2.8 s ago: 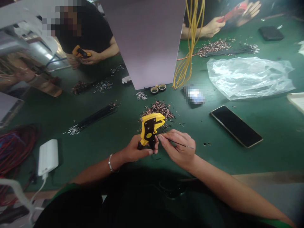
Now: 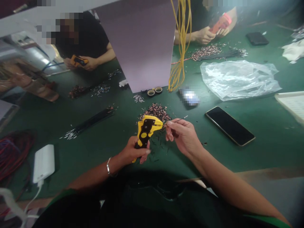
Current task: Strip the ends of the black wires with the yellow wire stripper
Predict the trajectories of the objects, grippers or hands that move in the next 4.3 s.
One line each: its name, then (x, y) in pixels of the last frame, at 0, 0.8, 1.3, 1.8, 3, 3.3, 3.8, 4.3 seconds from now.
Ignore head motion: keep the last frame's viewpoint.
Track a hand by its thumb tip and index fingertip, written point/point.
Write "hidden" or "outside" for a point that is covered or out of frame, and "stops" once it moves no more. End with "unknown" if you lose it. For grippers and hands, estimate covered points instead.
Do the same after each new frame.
yellow and black wire stripper: (146, 130) (136, 121) (136, 122) (144, 127) (148, 133) (147, 133) (147, 132) (145, 130)
short black wire: (175, 122) (169, 128) (167, 129) (179, 127) (169, 142) (169, 143) (168, 141) (176, 123)
left hand: (152, 153)/(147, 152) (147, 141)/(147, 135) (147, 142)/(146, 137) (148, 152)/(156, 139) (153, 154)/(154, 153) (154, 152)/(152, 152) (154, 151)/(147, 151) (146, 157)/(154, 146)
right hand: (167, 123)/(169, 127) (157, 134)/(161, 139) (156, 134)/(160, 138) (165, 127)/(164, 131) (157, 138)/(153, 142) (156, 139)/(154, 143) (156, 138)/(154, 143) (166, 124)/(167, 127)

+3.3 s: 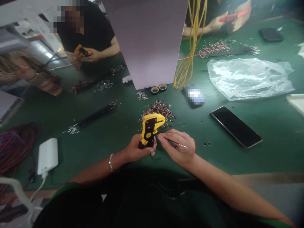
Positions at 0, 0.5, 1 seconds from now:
short black wire: (173, 141) (172, 139) (182, 121)
left hand: (157, 150)/(155, 150) (157, 149)/(150, 148) (149, 154)/(157, 144)
right hand: (160, 137)/(157, 141) (160, 136)/(157, 140) (170, 121)/(171, 125)

